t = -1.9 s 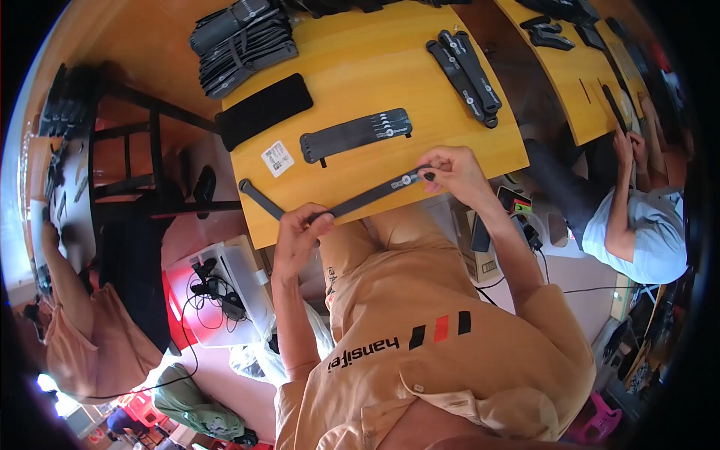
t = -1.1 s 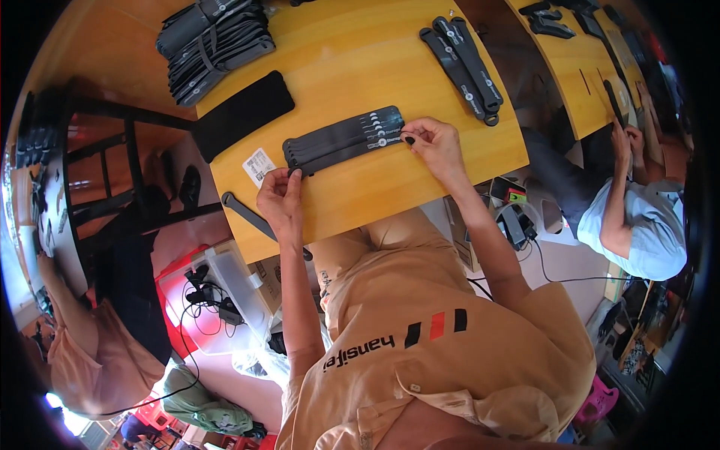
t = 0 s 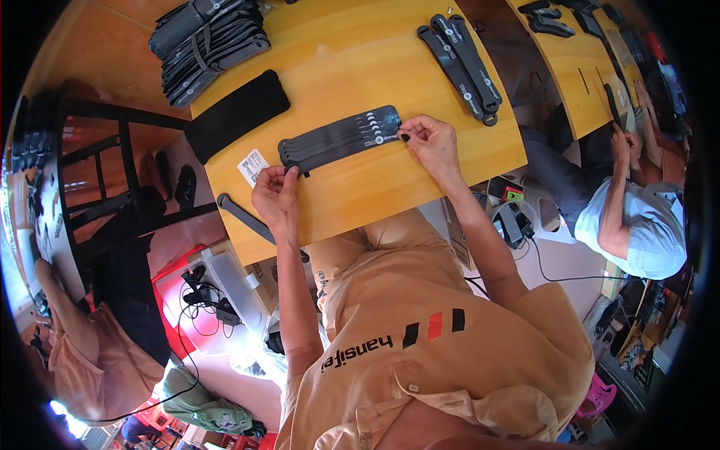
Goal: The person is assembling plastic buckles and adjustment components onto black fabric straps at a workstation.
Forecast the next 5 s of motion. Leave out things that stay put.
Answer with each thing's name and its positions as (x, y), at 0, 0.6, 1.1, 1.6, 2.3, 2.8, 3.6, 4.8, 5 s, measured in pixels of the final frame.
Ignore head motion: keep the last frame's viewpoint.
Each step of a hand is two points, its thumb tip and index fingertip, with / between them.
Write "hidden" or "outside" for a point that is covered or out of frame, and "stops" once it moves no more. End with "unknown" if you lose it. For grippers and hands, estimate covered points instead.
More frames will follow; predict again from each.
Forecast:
thin stack of black fabric straps: (254, 224) (254, 224) (254, 224) (254, 224) (254, 224) (254, 224) (254, 224) (284, 230) (287, 228)
left hand: (293, 167)/(287, 171) (293, 168)/(288, 172) (293, 166)/(289, 172) (294, 167)/(288, 172) (293, 164)/(284, 169) (288, 166)/(279, 168) (351, 174)/(324, 140) (313, 244)/(326, 227) (323, 244)/(329, 224)
right hand: (401, 134)/(402, 131) (408, 137)/(403, 127) (409, 135)/(405, 125) (408, 133)/(405, 125) (403, 130)/(405, 126) (411, 129)/(413, 125) (383, 159)/(378, 142) (354, 256)/(344, 254) (359, 256)/(349, 255)

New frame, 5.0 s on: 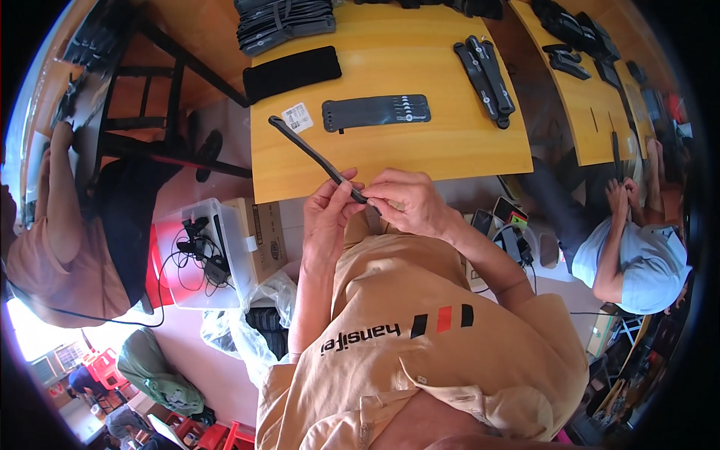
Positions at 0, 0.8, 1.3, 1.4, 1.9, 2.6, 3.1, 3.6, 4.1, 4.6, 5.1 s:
thin stack of black fabric straps: (317, 157) (323, 153) (308, 167) (314, 167) (321, 162) (303, 160) (310, 154) (313, 157) (315, 184) (342, 188) (176, 207)
left hand: (345, 183)/(352, 171) (351, 180)/(354, 169) (342, 200)/(346, 217) (342, 201)/(346, 217) (335, 207)/(341, 220) (330, 209)/(338, 212) (325, 208)/(332, 214) (319, 210)/(333, 221) (318, 210)/(328, 235) (318, 225)/(325, 252) (164, 264)/(178, 288)
right hand: (375, 200)/(367, 193) (376, 201)/(370, 196) (356, 202)/(352, 197) (353, 202)/(351, 198) (346, 208)/(347, 205) (342, 207)/(342, 203) (340, 212)/(336, 205) (334, 203)/(334, 201) (334, 206)/(330, 211) (337, 228)/(344, 228) (550, 116)/(542, 126)

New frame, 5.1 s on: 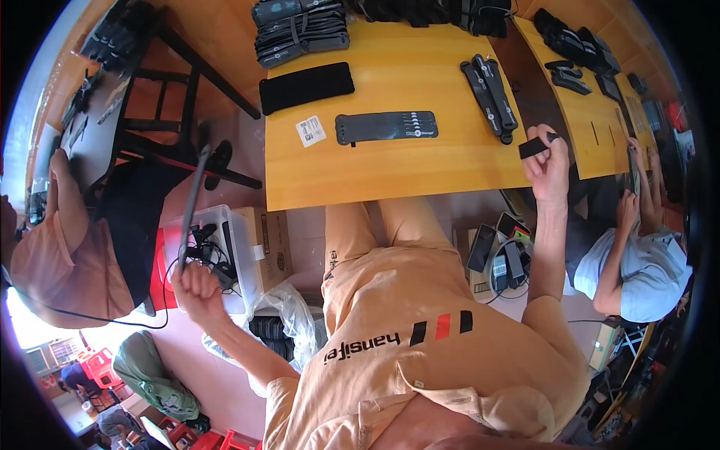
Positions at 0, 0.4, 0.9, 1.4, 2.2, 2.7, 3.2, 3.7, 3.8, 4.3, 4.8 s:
thin stack of black fabric straps: (190, 208) (296, 178) (298, 165) stops
black fabric strap with white logo: (532, 147) (466, 168) (449, 188) (402, 178) (390, 160) (387, 145) stops
left hand: (175, 262)/(187, 287) (303, 214)/(320, 222) (356, 211)/(344, 190) (367, 205)/(369, 197) (352, 169)/(352, 169) (339, 148)/(338, 148) stops
right hand: (550, 130)/(542, 140) (508, 161)/(501, 162) (468, 191)/(461, 186) (450, 170)/(444, 164) (445, 157)/(442, 153) (437, 147)/(435, 140) stops

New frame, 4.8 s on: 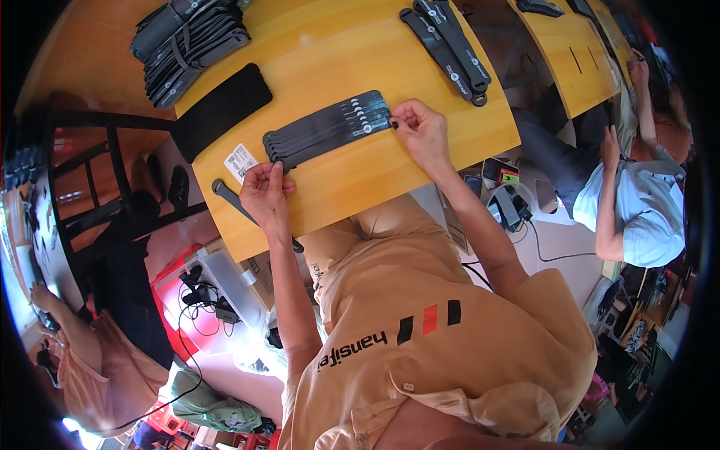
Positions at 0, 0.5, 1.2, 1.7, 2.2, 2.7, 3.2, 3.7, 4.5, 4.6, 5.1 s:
thin stack of black fabric straps: (240, 205) (240, 205) (240, 205) (240, 205) (240, 205) (240, 205) (240, 205) (262, 223) (269, 217) (270, 217) (271, 241)
left hand: (278, 162)/(275, 166) (277, 161)/(275, 166) (277, 161)/(275, 166) (275, 159)/(273, 164) (344, 155)/(309, 120) (347, 159)/(302, 123) (221, 235)/(226, 218) (280, 247)/(295, 234) (314, 237)/(314, 226) (316, 237)/(315, 227) (322, 249)/(327, 259)
right hand: (394, 120)/(395, 115) (395, 120)/(396, 116) (393, 120)/(394, 116) (395, 118)/(394, 113) (359, 137)/(362, 101) (345, 149)/(345, 105) (316, 226)/(292, 202) (311, 254)/(300, 250) (343, 250)/(338, 250) (345, 252)/(340, 251) (336, 257)/(335, 254)

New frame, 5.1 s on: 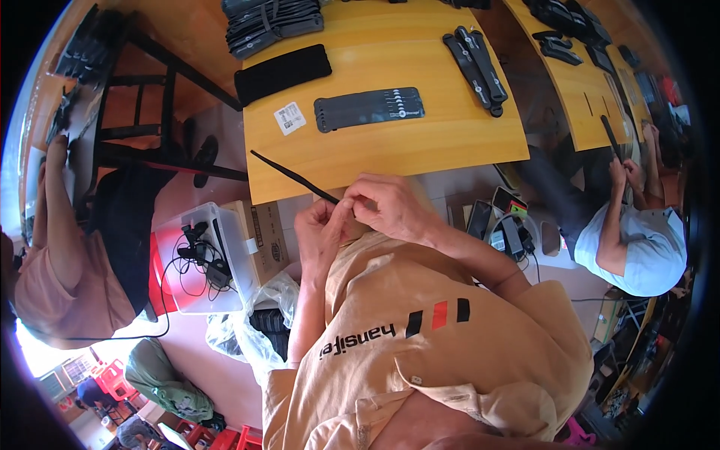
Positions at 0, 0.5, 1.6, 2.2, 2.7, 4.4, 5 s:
thin stack of black fabric straps: (299, 180) (315, 172) (264, 239) (261, 182) (275, 163) stops
black fabric strap with white logo: hidden hidden (412, 157) (458, 182) (441, 180) (370, 129) (372, 127)
left hand: (343, 198)/(344, 214) (334, 211)/(339, 230) (204, 273)/(207, 286) (248, 222)/(258, 238) (294, 210)/(305, 216) (324, 134)/(320, 138) (325, 133)/(319, 138)
right hand: (356, 203)/(356, 200) (342, 210)/(343, 209) (468, 120)/(452, 133) (482, 173)/(487, 177) (488, 170)/(487, 166) (426, 125)/(424, 116) (427, 124)/(426, 116)

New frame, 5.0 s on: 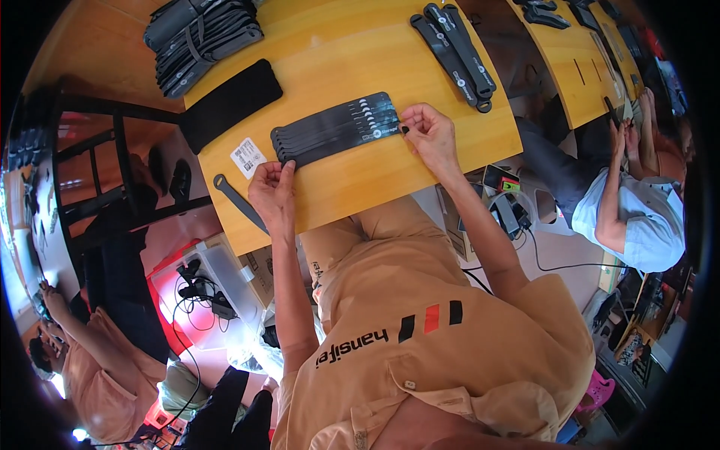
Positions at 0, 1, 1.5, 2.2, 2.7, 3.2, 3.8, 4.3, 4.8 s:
left hand: (291, 163)/(285, 169) (288, 163)/(283, 170) (287, 161)/(284, 170) (288, 161)/(283, 169) (286, 160)/(280, 167) (282, 158)/(276, 162) (318, 151)/(288, 129) (337, 151)/(298, 122) (264, 243)/(278, 238)
right hand: (405, 128)/(402, 119) (401, 128)/(400, 117) (401, 127)/(400, 117) (401, 124)/(399, 117) (400, 123)/(399, 117) (400, 119)/(398, 115) (383, 114)/(386, 98) (351, 130)/(360, 93) (302, 241)/(282, 234)

